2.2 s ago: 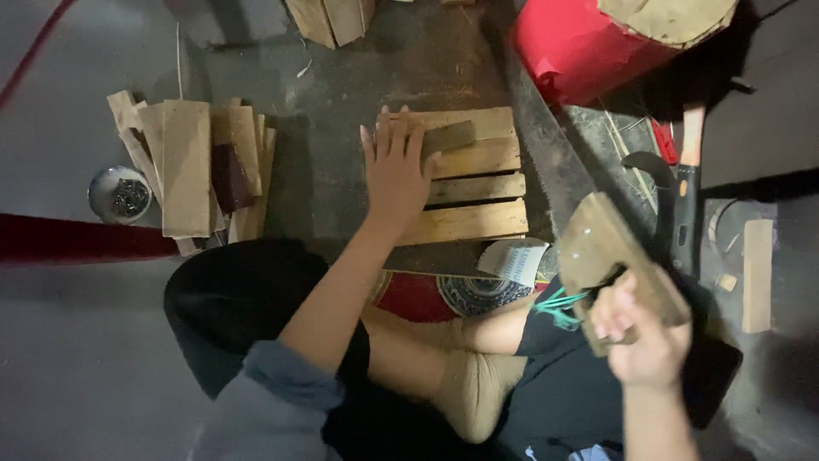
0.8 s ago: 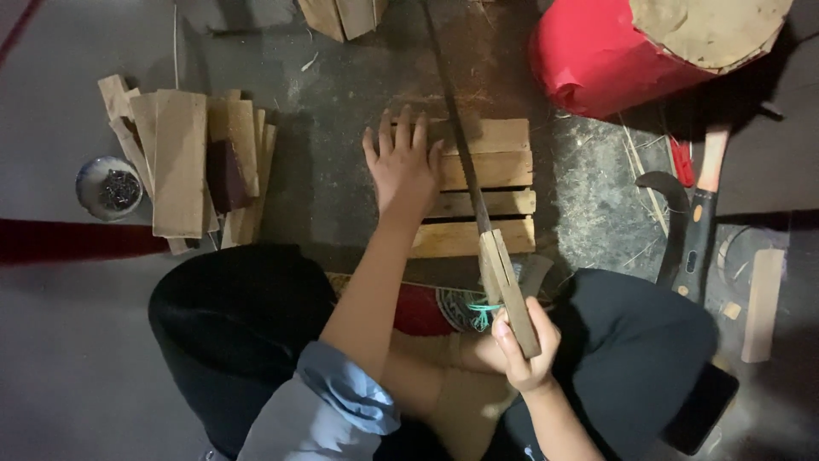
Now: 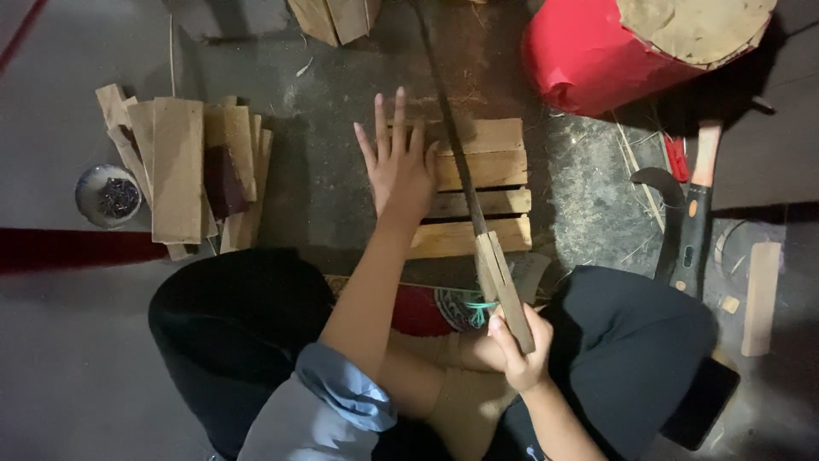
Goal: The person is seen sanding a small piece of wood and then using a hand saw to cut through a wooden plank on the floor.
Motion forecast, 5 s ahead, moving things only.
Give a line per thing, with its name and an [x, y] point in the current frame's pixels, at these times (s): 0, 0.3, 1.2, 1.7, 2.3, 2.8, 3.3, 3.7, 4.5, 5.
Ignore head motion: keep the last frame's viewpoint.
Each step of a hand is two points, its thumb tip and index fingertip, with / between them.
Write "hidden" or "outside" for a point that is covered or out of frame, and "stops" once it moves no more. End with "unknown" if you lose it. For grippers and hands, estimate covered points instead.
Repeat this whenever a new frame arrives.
hand saw with wooden handle: [472, 200] [472, 200] [467, 186] [466, 182] [463, 188] [464, 189] [469, 200] [464, 185] [460, 173] [465, 189]
right hand: [496, 324]/[493, 326] [501, 318]/[494, 322] [485, 299]/[483, 307] [485, 298]/[484, 311] [480, 303]/[480, 311] [482, 305]/[481, 315] [488, 305]/[488, 335] [480, 291]/[481, 321] [474, 278]/[474, 310] [481, 289]/[480, 322]

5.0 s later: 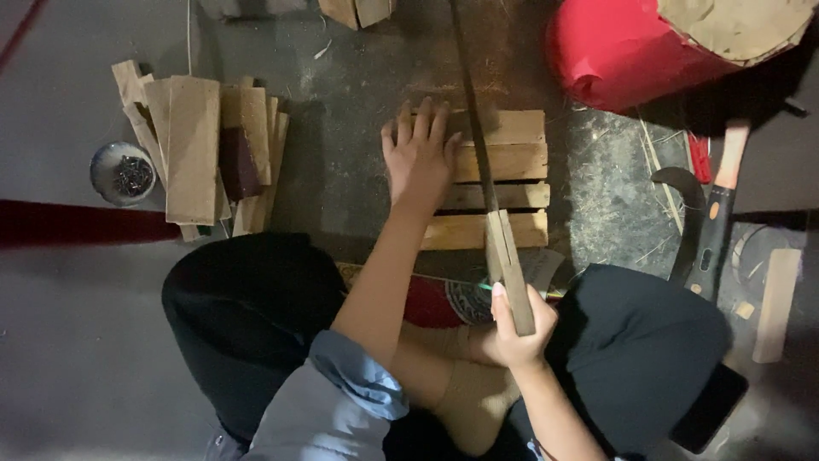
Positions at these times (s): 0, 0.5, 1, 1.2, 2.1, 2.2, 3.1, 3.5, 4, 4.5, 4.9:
hand saw with wooden handle: [488, 182] [489, 172] [492, 175] [492, 172] [490, 179] [490, 173] [490, 185] [492, 186] [490, 209] [484, 211] [522, 213]
right hand: [498, 284]/[496, 316] [502, 275]/[500, 304] [507, 280]/[504, 310] [504, 277]/[502, 307] [505, 290]/[502, 303] [500, 284]/[498, 291] [499, 294]/[501, 305] [502, 293]/[507, 328] [499, 323]/[500, 334] [490, 327]/[488, 322] [530, 340]/[528, 341]

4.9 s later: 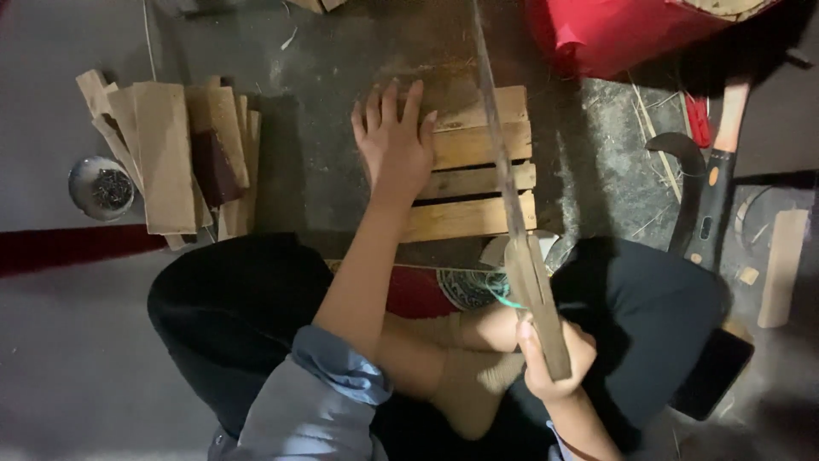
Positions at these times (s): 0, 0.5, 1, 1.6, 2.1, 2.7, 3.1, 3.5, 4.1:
hand saw with wooden handle: [509, 195] [480, 179] [473, 160] [540, 168] [521, 161] [491, 175] [485, 182] [480, 184] [477, 177]
small wooden plank: [425, 99] [427, 92] [428, 98] [422, 96] [424, 82] [426, 85] [427, 89] stops
left hand: [431, 113]/[416, 82] [432, 114]/[416, 84] [432, 114]/[418, 86] [432, 110]/[417, 70] [427, 109]/[422, 64] [436, 103]/[417, 71] [436, 106]/[421, 72] stops
right hand: [525, 326]/[524, 326] [506, 301]/[505, 306] [494, 282]/[492, 291] [570, 292]/[578, 300] [544, 269]/[565, 298] [520, 299]/[517, 304] [509, 300]/[509, 307] [500, 301]/[499, 296] [494, 294]/[494, 306]

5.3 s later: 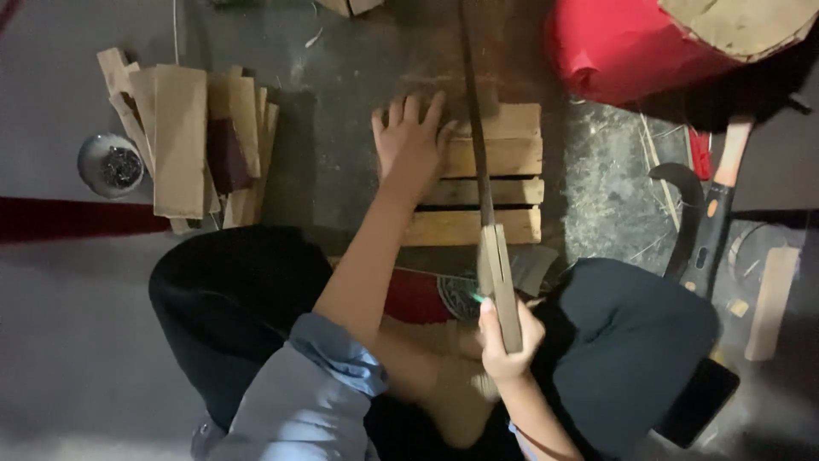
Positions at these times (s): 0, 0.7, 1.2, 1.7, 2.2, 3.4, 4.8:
hand saw with wooden handle: [485, 193] [487, 187] [487, 180] [592, 188] [580, 166] [510, 191] [494, 191]
small wooden plank: [443, 106] [445, 107] [448, 102] [443, 108] [442, 169] [445, 105] [446, 115]
left hand: [452, 125]/[438, 92] [452, 123]/[443, 100] [449, 122]/[440, 93] [451, 117]/[439, 90] [422, 167]/[451, 198] [452, 125]/[434, 92] [457, 127]/[447, 103]
right hand: [490, 309]/[486, 312] [492, 294]/[489, 317] [492, 296]/[491, 303] [606, 300]/[620, 312] [612, 254]/[621, 264] [530, 314]/[527, 314] [506, 301]/[509, 333]

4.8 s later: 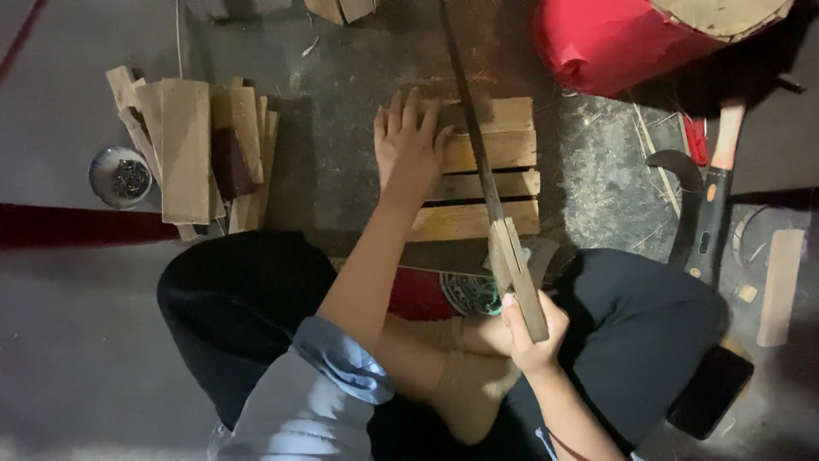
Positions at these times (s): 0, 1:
right hand: [506, 297]/[510, 329] [503, 298]/[502, 297]

